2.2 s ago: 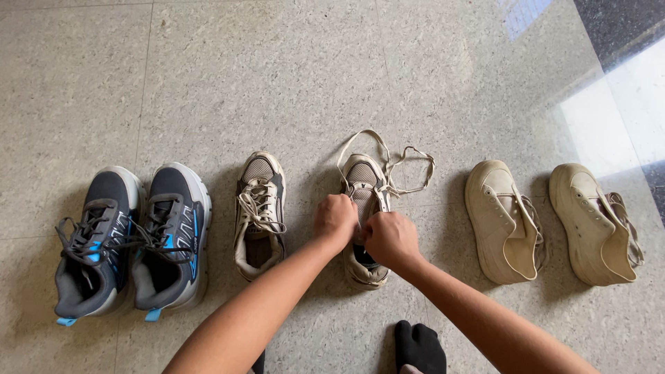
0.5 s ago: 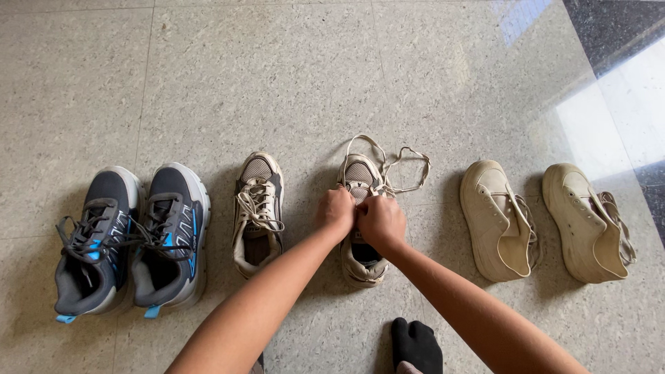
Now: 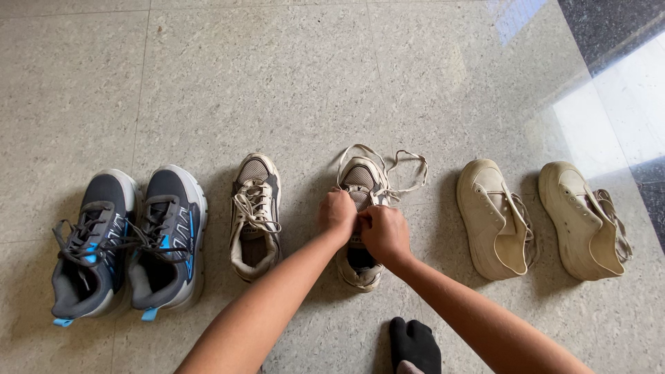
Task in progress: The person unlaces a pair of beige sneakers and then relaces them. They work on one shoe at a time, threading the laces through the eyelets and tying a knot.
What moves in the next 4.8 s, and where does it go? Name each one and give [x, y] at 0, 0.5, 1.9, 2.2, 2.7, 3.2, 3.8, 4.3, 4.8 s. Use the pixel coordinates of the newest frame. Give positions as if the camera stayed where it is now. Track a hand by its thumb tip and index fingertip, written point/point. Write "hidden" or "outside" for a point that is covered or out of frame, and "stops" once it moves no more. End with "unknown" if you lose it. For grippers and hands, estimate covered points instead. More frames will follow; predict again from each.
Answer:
beige shoelace: [381, 178] [381, 180] [379, 184] [378, 184] [379, 193] [365, 222] [371, 202] [384, 187] [381, 166]
left hand: [338, 194]/[343, 206] [355, 199]/[347, 199] [359, 223]/[362, 223] [363, 229]/[363, 232] [363, 242]/[363, 244] [367, 288]/[368, 289] [344, 208]/[350, 190] [355, 182]/[355, 161] [355, 164]/[365, 136]
right hand: [365, 220]/[361, 218] [368, 219]/[371, 210] [379, 204]/[386, 208] [379, 203]/[385, 208] [381, 202]/[384, 207] [381, 199]/[381, 203] [389, 182]/[386, 191] [390, 146]/[389, 143] [384, 137]/[381, 135]

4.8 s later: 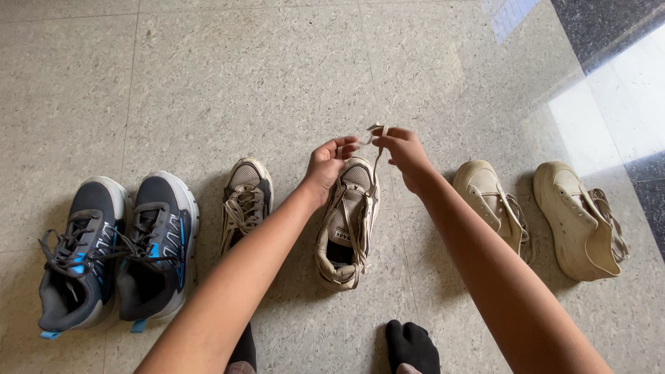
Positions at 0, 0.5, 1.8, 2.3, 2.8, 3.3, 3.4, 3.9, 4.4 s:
beige and gray mesh sneaker: [346, 224] [348, 227] [361, 227] stops
beige shoelace: [372, 171] [364, 179] [363, 181] [362, 181] [366, 184] stops
left hand: [346, 169]/[356, 140] [344, 202]/[341, 164] [355, 215]/[371, 192] [347, 214]/[367, 189] [356, 211]/[376, 191] [359, 206]/[362, 200] [367, 201]/[361, 207] [358, 208]/[356, 210] [359, 206]/[358, 208]
right hand: [375, 140]/[373, 138] [358, 222]/[365, 221] [365, 217]/[369, 211] [362, 215]/[364, 210] [368, 218]/[369, 219] [369, 218]/[368, 212] [372, 217]/[369, 211] [375, 212]/[377, 210] [375, 210]/[378, 208]

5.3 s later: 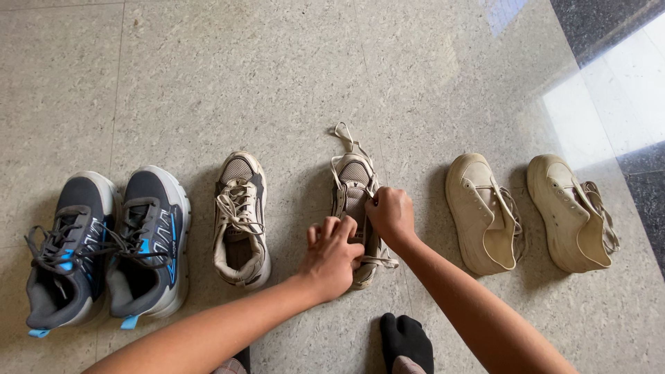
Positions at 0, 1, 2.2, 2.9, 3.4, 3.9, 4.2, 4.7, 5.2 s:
beige shoelace: [359, 197] [355, 196] [354, 196] [354, 197] [351, 212] [356, 216] [358, 213] [359, 203] [366, 199]
left hand: [351, 261]/[354, 264] [343, 209]/[333, 212] [345, 200]/[335, 198] [343, 192]/[336, 199] [343, 193]/[337, 200] [342, 190]/[329, 193] [335, 172]/[328, 184] [340, 175]/[339, 171] [349, 202]/[344, 177]
right hand: [372, 200]/[377, 203] [349, 208]/[352, 202] [350, 205]/[345, 200] [348, 221]/[351, 220] [356, 264]/[368, 265] [361, 228]/[369, 231] [364, 198]/[369, 189] [365, 178]/[373, 174] [372, 198]/[374, 178]

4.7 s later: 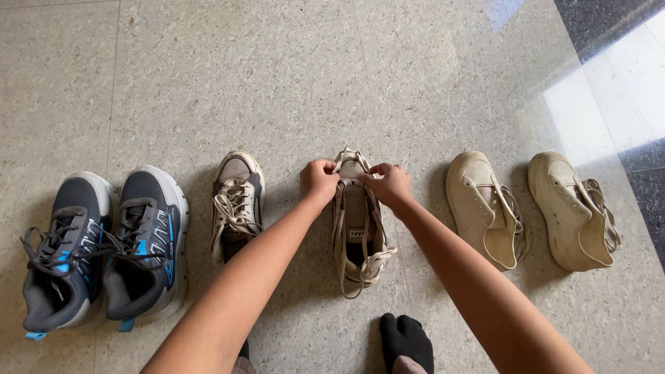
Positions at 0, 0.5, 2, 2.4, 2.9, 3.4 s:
left hand: [338, 174]/[337, 170] [347, 202]/[343, 176] [353, 201]/[369, 191] [352, 206]/[370, 191] stops
right hand: [364, 177]/[371, 173] [371, 197]/[373, 177] [361, 207]/[360, 203] [365, 212]/[361, 208] [361, 217]/[362, 218] [364, 216]/[368, 219]

